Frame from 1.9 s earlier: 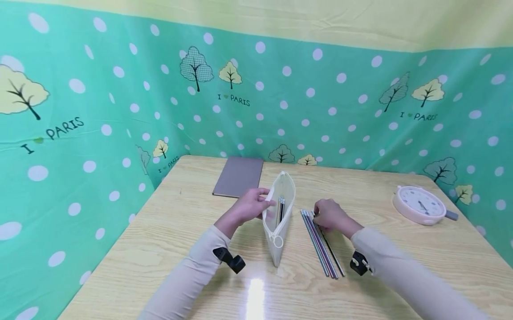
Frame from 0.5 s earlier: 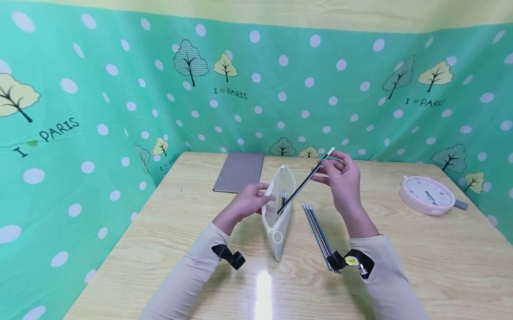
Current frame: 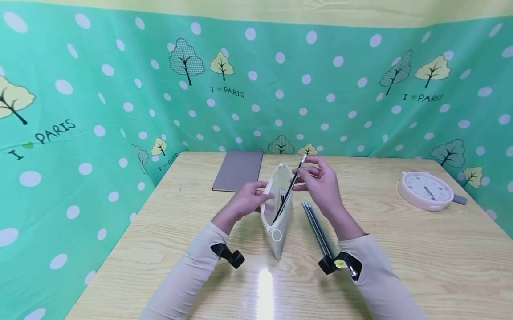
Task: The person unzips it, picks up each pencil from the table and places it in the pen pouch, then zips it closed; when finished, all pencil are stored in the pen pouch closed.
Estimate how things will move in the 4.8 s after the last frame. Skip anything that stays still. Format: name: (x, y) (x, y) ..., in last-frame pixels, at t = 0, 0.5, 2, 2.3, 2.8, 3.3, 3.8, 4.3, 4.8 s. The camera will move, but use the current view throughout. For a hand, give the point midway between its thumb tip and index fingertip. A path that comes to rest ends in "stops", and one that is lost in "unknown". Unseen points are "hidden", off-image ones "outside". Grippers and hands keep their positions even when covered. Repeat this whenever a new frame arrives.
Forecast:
blue striped pencil: (321, 233) (321, 233) (321, 233) (322, 236) (323, 215) (305, 197) (297, 190) (291, 192) (286, 197)
right hand: (298, 165) (287, 178) (311, 202) (310, 214) (315, 186) (314, 165) (313, 161) (301, 168) (288, 178)

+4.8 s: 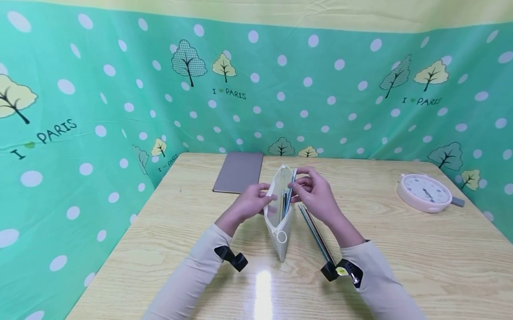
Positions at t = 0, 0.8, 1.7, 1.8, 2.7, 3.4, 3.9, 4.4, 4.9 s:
red striped pencil: (319, 237) (319, 237) (319, 237) (319, 237) (318, 196) (312, 185) (305, 186) (298, 190) (292, 194)
right hand: (290, 179) (287, 185) (306, 200) (307, 207) (319, 166) (328, 157) (320, 158) (308, 163) (292, 176)

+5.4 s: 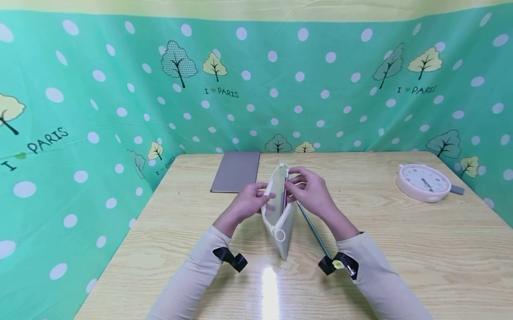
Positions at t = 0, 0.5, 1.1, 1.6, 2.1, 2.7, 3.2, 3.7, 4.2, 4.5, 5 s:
blue striped pencil: (314, 232) (314, 232) (314, 232) (316, 230) (308, 180) (291, 185) (284, 191) (283, 194) (280, 195) hidden hidden
right hand: (284, 179) (296, 171) (298, 205) (300, 206) (315, 155) (302, 160) (285, 176) (282, 181) (284, 179) (273, 205) (272, 230)

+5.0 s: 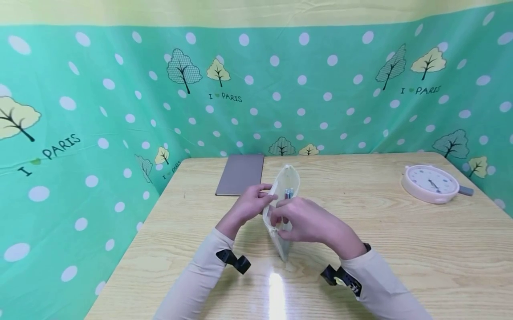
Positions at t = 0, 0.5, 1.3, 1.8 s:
translucent white zip pen pouch: (282, 210) (290, 188) (298, 199) (296, 205)
left hand: (271, 192) (276, 183) (268, 185) (255, 189)
right hand: (275, 231) (284, 188) (312, 180) (343, 182)

